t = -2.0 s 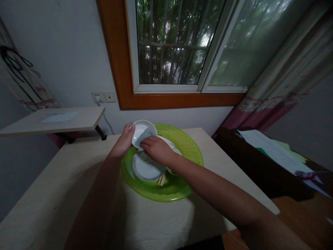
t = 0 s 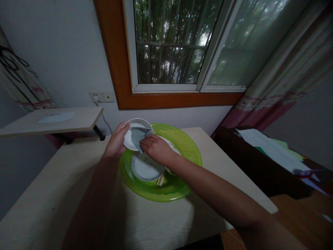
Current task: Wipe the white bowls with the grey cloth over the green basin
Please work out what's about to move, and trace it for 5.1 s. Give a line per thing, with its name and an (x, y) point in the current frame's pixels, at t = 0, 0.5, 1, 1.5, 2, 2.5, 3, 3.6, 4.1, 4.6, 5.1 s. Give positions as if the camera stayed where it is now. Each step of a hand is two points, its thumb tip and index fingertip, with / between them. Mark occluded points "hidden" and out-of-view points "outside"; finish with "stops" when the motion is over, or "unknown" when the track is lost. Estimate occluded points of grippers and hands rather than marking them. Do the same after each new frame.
small white bowl: (138, 135) (139, 132) (133, 136) (142, 131) (134, 134) (138, 132) (141, 131) (132, 136) (144, 131) (133, 136) (140, 132)
right hand: (143, 149)/(143, 148) (142, 147)/(142, 148) (144, 147)/(143, 147) (140, 148)/(135, 143) (141, 150)/(136, 148) (142, 149)/(138, 147) (142, 149)/(138, 146) (140, 152)/(138, 151) (141, 148)/(136, 144) (141, 152)/(138, 150) (142, 149)/(138, 145)

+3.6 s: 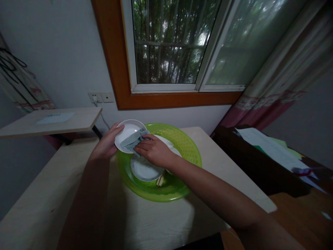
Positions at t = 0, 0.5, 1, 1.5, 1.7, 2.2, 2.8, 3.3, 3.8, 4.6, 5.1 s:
small white bowl: (131, 136) (143, 131) (132, 136) (138, 132) (141, 130) (133, 135) (141, 130) (141, 134) (135, 130) (140, 130) (132, 137)
grey cloth: (134, 141) (140, 137) (134, 140) (137, 136) (140, 135) (135, 139) (139, 134) (138, 136) (133, 136) (138, 139) (137, 142)
left hand: (127, 127)/(126, 124) (133, 122)/(133, 124) (127, 128)/(127, 124) (130, 124)/(131, 122) (134, 125)/(133, 121) (129, 128)/(129, 124) (132, 121)/(132, 123) (134, 123)/(133, 124) (127, 121)/(125, 124) (132, 122)/(130, 124) (129, 130)/(127, 124)
right hand: (139, 152)/(136, 151) (140, 148)/(135, 144) (140, 152)/(137, 150) (141, 149)/(137, 145) (141, 147)/(136, 143) (139, 152)/(137, 150) (136, 153)/(132, 143) (137, 157)/(135, 135) (133, 156)/(132, 145) (140, 148)/(135, 143) (141, 152)/(141, 151)

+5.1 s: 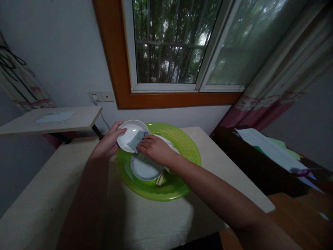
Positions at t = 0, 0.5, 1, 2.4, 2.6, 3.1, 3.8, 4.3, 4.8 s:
small white bowl: (133, 136) (139, 130) (130, 136) (131, 137) (134, 135) (139, 130) (139, 132) (136, 133) (136, 134)
left hand: (129, 129)/(127, 124) (130, 121)/(130, 118) (127, 127)/(128, 120) (127, 126)/(123, 125) (129, 123)/(126, 122) (130, 121)/(129, 122) (131, 122)/(129, 123) (131, 126)/(129, 121) (130, 123)/(131, 122)
right hand: (141, 151)/(141, 150) (141, 147)/(137, 144) (139, 151)/(138, 150) (140, 151)/(139, 150) (141, 149)/(139, 148) (140, 148)/(136, 144) (139, 149)/(137, 145) (140, 149)/(138, 147) (141, 150)/(139, 148)

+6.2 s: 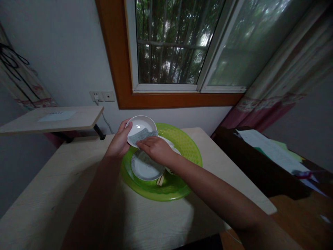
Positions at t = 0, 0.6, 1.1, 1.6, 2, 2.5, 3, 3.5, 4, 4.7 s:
small white bowl: (142, 131) (137, 137) (141, 135) (138, 132) (142, 133) (140, 131) (141, 131) (143, 131) (134, 138) (138, 133)
grey cloth: (140, 137) (137, 140) (139, 136) (135, 142) (138, 141) (135, 144) (137, 145) (138, 144) (141, 141) (142, 140)
right hand: (142, 149)/(137, 145) (141, 152)/(137, 149) (139, 157)/(137, 136) (133, 163)/(133, 145) (141, 150)/(134, 140) (141, 148)/(136, 142) (139, 149)/(138, 145) (142, 148)/(139, 144) (144, 148)/(143, 148) (143, 149)/(142, 147)

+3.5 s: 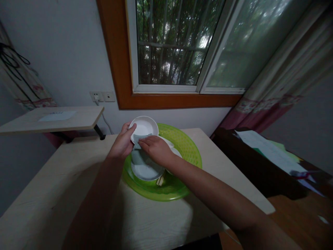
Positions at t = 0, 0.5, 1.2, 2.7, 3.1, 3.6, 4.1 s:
small white bowl: (144, 131) (134, 138) (138, 133) (134, 138) (143, 130) (133, 137) (140, 132)
left hand: (138, 124)/(135, 122) (132, 126)/(131, 123) (133, 128)/(130, 124) (131, 127)/(130, 126) (134, 122)/(133, 123) (131, 127)/(130, 123) (133, 121)/(132, 122)

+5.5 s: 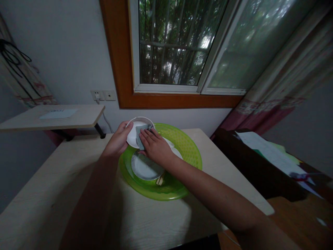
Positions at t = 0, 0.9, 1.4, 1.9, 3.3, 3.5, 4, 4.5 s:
small white bowl: (140, 133) (138, 131) (140, 131) (138, 131) (133, 137) (136, 135) (137, 133) (135, 136)
grey cloth: (142, 135) (142, 139) (139, 144) (143, 140) (141, 138) stops
left hand: (134, 122)/(133, 123) (131, 121)/(131, 121) (133, 121)/(133, 122) (132, 121)/(130, 122) (131, 125)/(126, 124) (132, 123)/(128, 122) (133, 125)/(129, 122) (131, 129)/(126, 123)
right hand: (139, 153)/(139, 136) (136, 153)/(140, 143) (139, 150)/(136, 143) (145, 145)/(142, 142) (143, 148)/(142, 148) stops

